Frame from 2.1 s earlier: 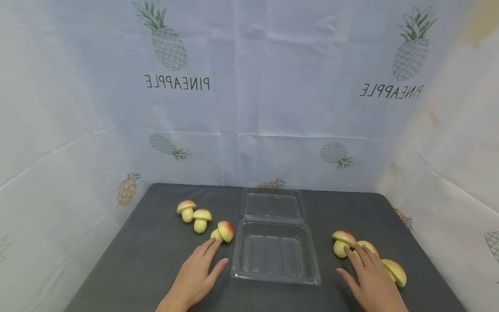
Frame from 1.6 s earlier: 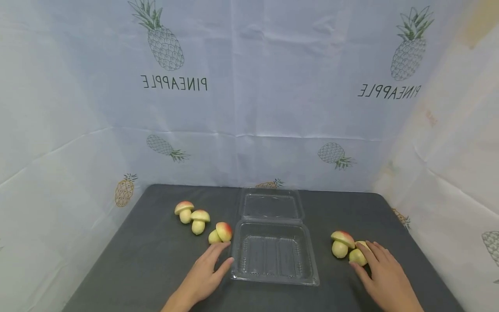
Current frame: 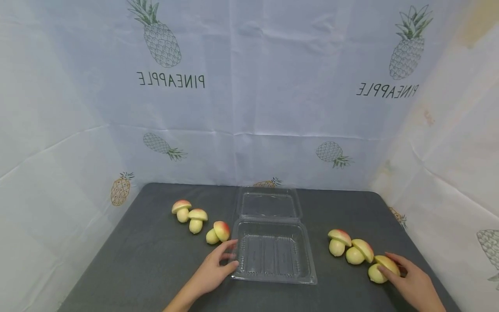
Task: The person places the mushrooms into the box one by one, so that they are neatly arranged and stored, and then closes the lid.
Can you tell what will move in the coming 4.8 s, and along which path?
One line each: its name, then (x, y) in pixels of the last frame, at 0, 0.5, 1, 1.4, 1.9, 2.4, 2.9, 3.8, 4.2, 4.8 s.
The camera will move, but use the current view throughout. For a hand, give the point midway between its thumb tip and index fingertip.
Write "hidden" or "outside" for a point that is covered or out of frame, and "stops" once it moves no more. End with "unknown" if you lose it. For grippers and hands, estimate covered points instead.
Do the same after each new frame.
yellow toy mushroom with red-tinged cap: (383, 270) (386, 262) (369, 251) (350, 247) (326, 245) (303, 246) (284, 242) (264, 239) (256, 242) (250, 243)
right hand: (386, 263) (389, 253) (371, 244) (349, 240) (326, 238) (300, 240) (280, 237) (258, 234) (251, 238) (247, 240)

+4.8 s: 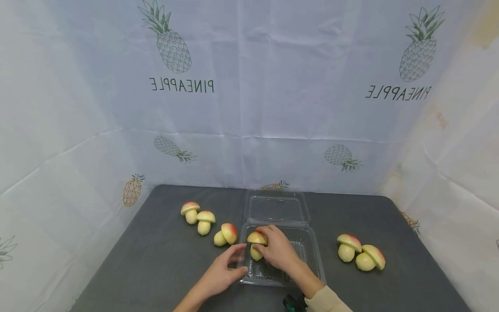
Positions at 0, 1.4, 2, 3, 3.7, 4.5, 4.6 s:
right hand: (254, 242) (286, 246) (319, 250) (362, 251) (370, 253) (373, 246) (371, 245)

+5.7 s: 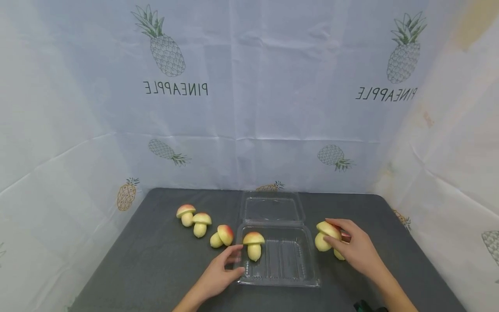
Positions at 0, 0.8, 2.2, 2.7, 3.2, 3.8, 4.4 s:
yellow toy mushroom with red-tinged cap: (327, 236) (296, 236) (275, 246) stops
right hand: (327, 231) (292, 233) (270, 244) (275, 244) (287, 240) (308, 241) (329, 238)

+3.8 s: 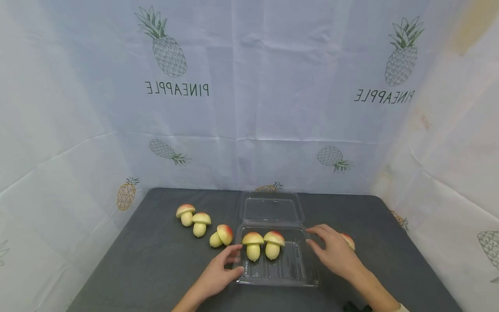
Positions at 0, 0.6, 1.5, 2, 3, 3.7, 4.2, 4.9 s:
yellow toy mushroom with red-tinged cap: (346, 243) (346, 243) (341, 246) (340, 246) (327, 241) (312, 240) (302, 241) (296, 242)
right hand: (307, 241) (327, 238) (343, 241) (342, 240) (328, 234) (312, 233) (301, 236) (293, 238)

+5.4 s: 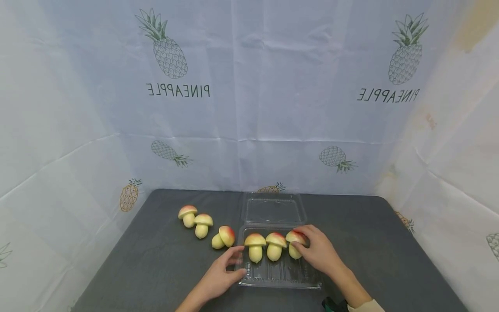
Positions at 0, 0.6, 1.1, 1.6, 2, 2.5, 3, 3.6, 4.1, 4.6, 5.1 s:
left hand: (245, 263) (245, 263) (244, 262) (245, 261) (245, 261) (243, 258) (234, 254) (225, 240) (224, 233) (228, 236) (228, 236)
right hand: (292, 241) (294, 242) (306, 243) (309, 247) stops

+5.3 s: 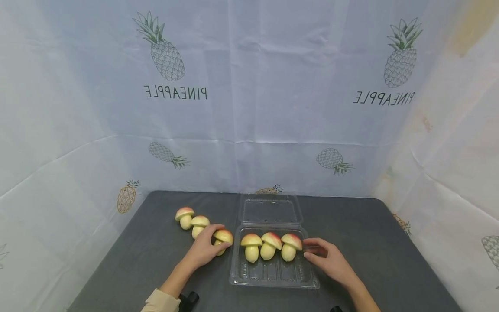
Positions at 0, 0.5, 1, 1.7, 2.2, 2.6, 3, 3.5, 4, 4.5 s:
yellow toy mushroom with red-tinged cap: (222, 241) (219, 240) (224, 235) (244, 241) (257, 250) (266, 256) (271, 259) (282, 263) (289, 265) (293, 267)
left hand: (226, 237) (222, 234) (226, 230) (247, 238) (261, 247) (270, 254) (277, 258) (286, 262) (294, 264) (298, 266)

